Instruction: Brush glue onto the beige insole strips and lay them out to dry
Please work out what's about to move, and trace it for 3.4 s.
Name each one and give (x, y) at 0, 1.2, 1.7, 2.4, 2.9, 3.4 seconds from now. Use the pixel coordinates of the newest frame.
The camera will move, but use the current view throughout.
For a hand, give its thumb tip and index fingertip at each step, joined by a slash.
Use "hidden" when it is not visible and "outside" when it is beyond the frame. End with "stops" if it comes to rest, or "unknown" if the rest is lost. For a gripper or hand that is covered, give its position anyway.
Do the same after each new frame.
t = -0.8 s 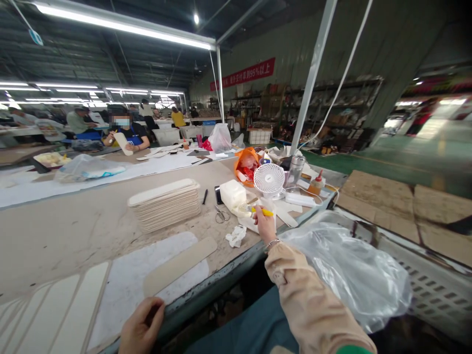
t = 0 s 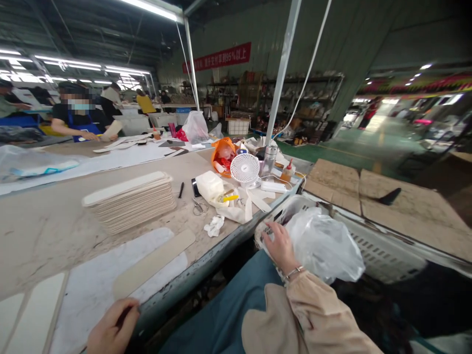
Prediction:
large translucent plastic bag: (324, 246) (324, 246) (324, 246) (342, 272) (352, 315) outside
left hand: (137, 311)/(136, 307) (146, 326)/(154, 322) (137, 307)/(130, 293) (150, 311)/(151, 294) (253, 285)/(250, 270) outside/(295, 304)

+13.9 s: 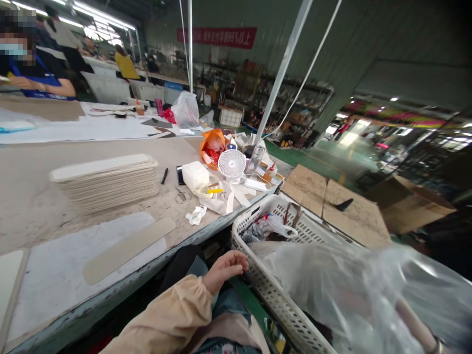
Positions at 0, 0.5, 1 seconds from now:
bundle of beige insole strips: hidden (247, 237) (151, 262)
left hand: (243, 268)/(246, 260) (156, 273)/(195, 237) (102, 296)/(115, 282)

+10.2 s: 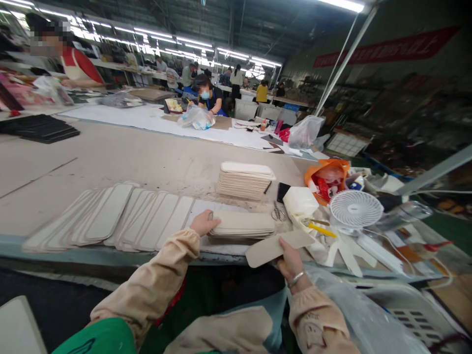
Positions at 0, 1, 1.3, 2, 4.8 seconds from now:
bundle of beige insole strips: (242, 233) (229, 231) (231, 230) (230, 228) (246, 234)
bundle of beige insole strips: (242, 221) (231, 226) (234, 225) (233, 225) (245, 230)
single beige insole strip: (280, 247) (233, 221) (240, 216) (235, 222) (245, 226)
left hand: (219, 220)/(215, 216) (212, 221)/(210, 213) (215, 224)/(214, 215) (218, 226)/(215, 214) (227, 236)/(221, 216)
right hand: (277, 236)/(278, 235) (248, 225)/(239, 218) (242, 221)/(244, 216) (241, 239)/(232, 209) (287, 221)/(283, 226)

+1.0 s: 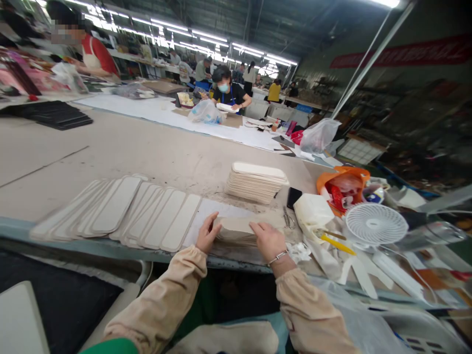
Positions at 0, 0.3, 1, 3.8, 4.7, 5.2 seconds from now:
yellow glue brush: (336, 244) (336, 244) (336, 244) (336, 244) (357, 246) (350, 248)
bundle of beige insole strips: (240, 238) (242, 237) (240, 234) (256, 242) (258, 241) (254, 244)
bundle of beige insole strips: (240, 231) (243, 230) (242, 230) (253, 236) stops
single beige insole strip: (242, 225) (250, 221) (244, 227) (254, 231) stops
left hand: (220, 224)/(219, 214) (223, 227)/(223, 217) (227, 230)/(224, 216) (235, 241)/(230, 219) stops
right hand: (258, 232)/(249, 223) (252, 227)/(254, 221) (249, 245)/(241, 212) (299, 230)/(294, 236) (357, 241)/(349, 247) (348, 245)/(346, 247)

